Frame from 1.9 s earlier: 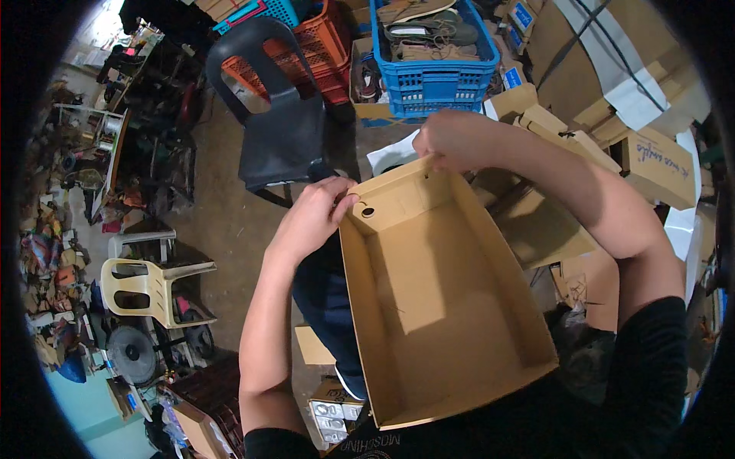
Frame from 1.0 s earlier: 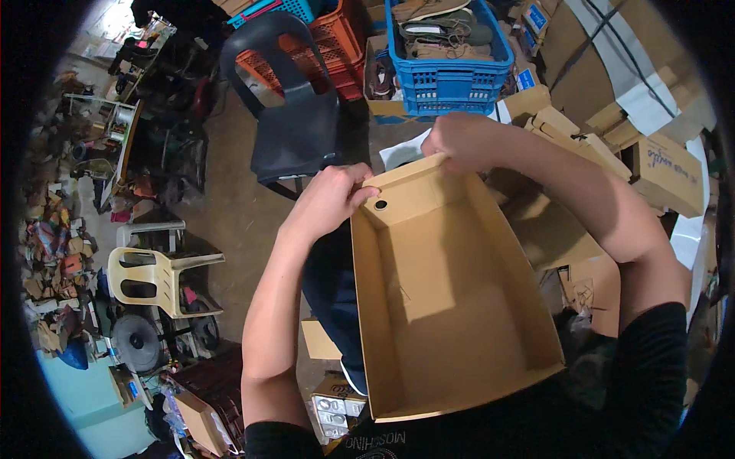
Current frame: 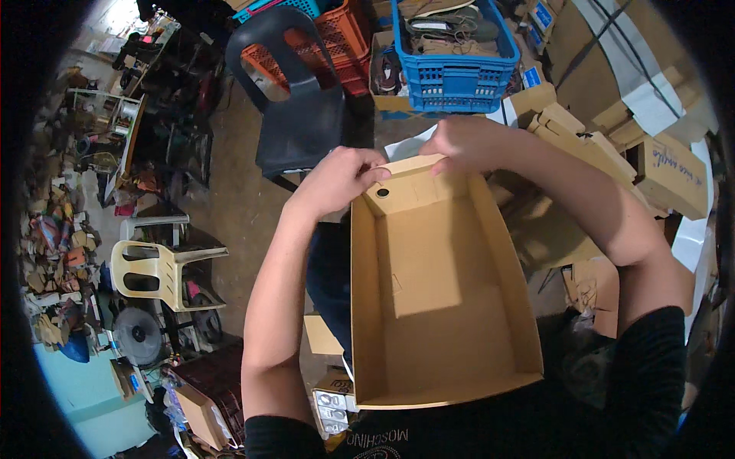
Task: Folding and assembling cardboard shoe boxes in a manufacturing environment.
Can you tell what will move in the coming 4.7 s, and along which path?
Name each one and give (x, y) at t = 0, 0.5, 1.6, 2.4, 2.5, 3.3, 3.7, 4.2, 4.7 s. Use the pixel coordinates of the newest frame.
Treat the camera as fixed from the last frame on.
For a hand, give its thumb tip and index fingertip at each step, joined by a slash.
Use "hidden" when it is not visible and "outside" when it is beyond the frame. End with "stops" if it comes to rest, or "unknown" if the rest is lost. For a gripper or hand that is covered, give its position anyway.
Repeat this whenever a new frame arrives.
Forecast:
brown cardboard shoe box base: (439, 287) (451, 278) (440, 286) (417, 231) (417, 231) (364, 132) (326, 121) (390, 184) (358, 198)
left hand: (386, 173)/(383, 168) (391, 166)/(380, 164) (386, 182)/(377, 179) (362, 231)/(368, 208) (360, 230)/(368, 212) (289, 226)/(269, 169) (278, 229)/(286, 206) (340, 240)/(328, 202) (330, 246)/(323, 220)
right hand: (441, 174)/(438, 161) (457, 161)/(451, 150) (427, 173)/(440, 164) (450, 132)/(451, 118) (447, 130)/(445, 116) (458, 194)/(457, 103) (436, 142)/(415, 35) (456, 151)/(437, 156) (442, 203)/(434, 176)

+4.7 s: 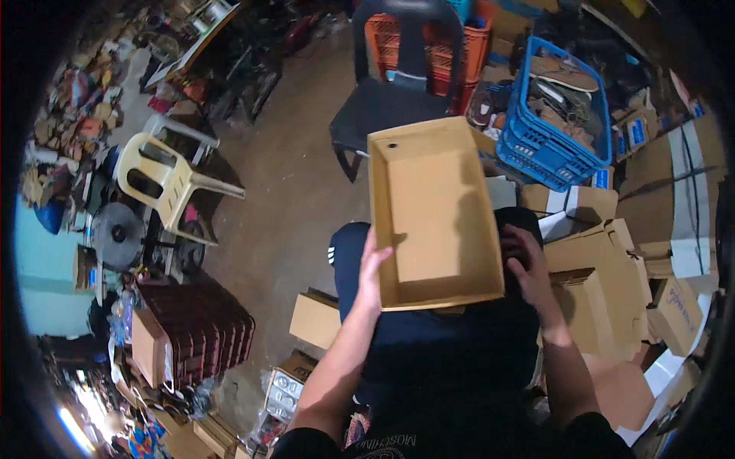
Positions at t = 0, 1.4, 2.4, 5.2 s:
brown cardboard shoe box base: (434, 215) (448, 220) (436, 218) (342, 329)
brown cardboard shoe box lid: (578, 312) (578, 312) (553, 312) hidden
left hand: (388, 247)/(386, 217) (360, 245)/(378, 226) (357, 245)/(372, 229) (357, 346)/(347, 342)
right hand: (506, 257)/(508, 229) (598, 303)/(613, 286) (561, 335)/(567, 320) unknown

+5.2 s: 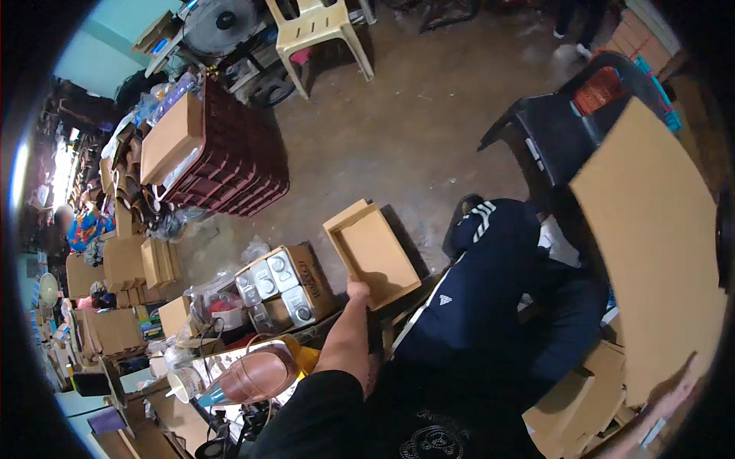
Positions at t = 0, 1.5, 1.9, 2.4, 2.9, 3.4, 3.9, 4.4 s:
brown cardboard shoe box base: (372, 255) hidden hidden (509, 302) stops
brown cardboard shoe box lid: hidden (527, 307) (553, 295) (599, 258) (542, 310) (531, 320) (528, 327) (600, 283)
left hand: (369, 279)/(363, 268) (535, 236)/(553, 204) (573, 251)/(564, 240) (546, 244)/(542, 238) (550, 274)/(557, 256) (538, 255)/(538, 243) (544, 271)/(541, 260) (600, 228)/(607, 212)

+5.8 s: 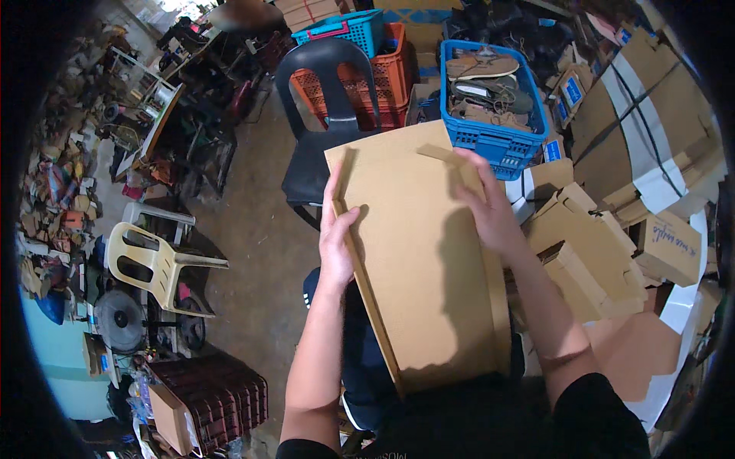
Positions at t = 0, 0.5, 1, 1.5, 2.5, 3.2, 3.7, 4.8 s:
brown cardboard shoe box lid: (419, 262) (421, 262) (415, 266) (427, 300) stops
left hand: (357, 211)/(339, 164) (351, 192)/(362, 191) (347, 186)/(338, 171) (367, 219)/(363, 213) (365, 223)/(364, 225) (378, 221)/(369, 219) (364, 229)/(365, 219) (364, 229)/(361, 218)
right hand: (465, 184)/(459, 151) (460, 154)/(454, 160) (446, 158)/(448, 154) (432, 195)/(434, 191) (412, 203)/(406, 189) (412, 207)/(409, 200) (416, 200)/(425, 197) (440, 188)/(429, 173)

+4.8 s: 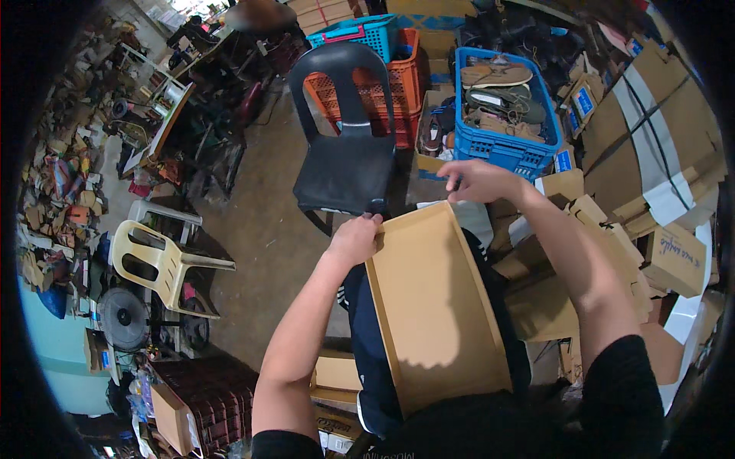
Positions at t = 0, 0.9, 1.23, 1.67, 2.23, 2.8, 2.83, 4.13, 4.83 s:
brown cardboard shoe box lid: (436, 308) (448, 262) (457, 275) (465, 261) (449, 250) (452, 279) (452, 281) (473, 304) (472, 301)
left hand: (376, 236)/(374, 225) (353, 216)/(343, 221) (343, 242)/(335, 243) (439, 208)/(447, 167) (389, 227)/(372, 179) (395, 234)/(392, 209) (395, 236)/(392, 211) (423, 253)/(425, 234) (424, 249)/(420, 231)
right hand: (454, 197)/(443, 182) (536, 264)/(536, 234) (537, 218)/(535, 196) (491, 169)/(482, 136) (490, 198)/(491, 153) (490, 193)/(489, 174) (492, 195)/(491, 175) (499, 218)/(504, 203) (506, 229)/(505, 209)

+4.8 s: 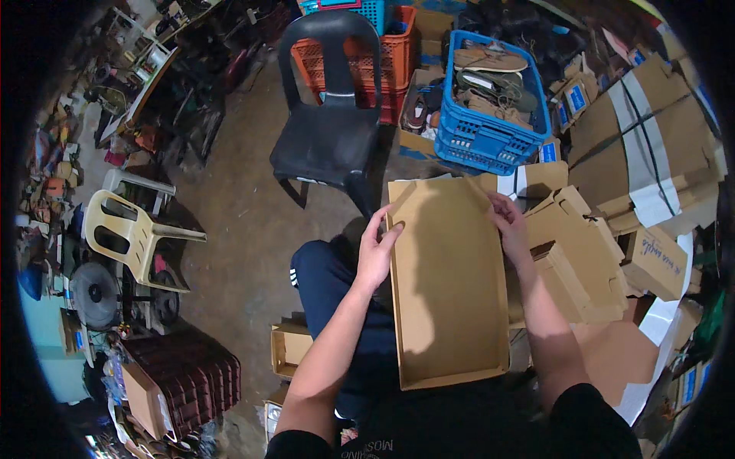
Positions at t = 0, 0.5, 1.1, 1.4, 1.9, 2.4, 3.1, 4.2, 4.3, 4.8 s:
brown cardboard shoe box lid: (449, 282) (445, 285) (440, 280) (437, 282) (440, 295) (447, 292) (452, 300) (441, 296) (440, 295) (435, 295)
left hand: (402, 224)/(399, 206) (393, 211)/(401, 221) (394, 205)/(388, 192) (392, 209)/(388, 193) (394, 217)/(398, 206) (411, 212)/(400, 208) (425, 221)/(414, 214) (398, 215)/(402, 210) (395, 215)/(400, 210) (392, 217)/(396, 211)
right hand: (488, 212)/(488, 191) (479, 207)/(477, 205) (475, 204)/(480, 193) (475, 204)/(478, 175) (473, 212)/(476, 198) (475, 208)/(475, 197) (471, 225)/(478, 217) (472, 214)/(472, 205) stops

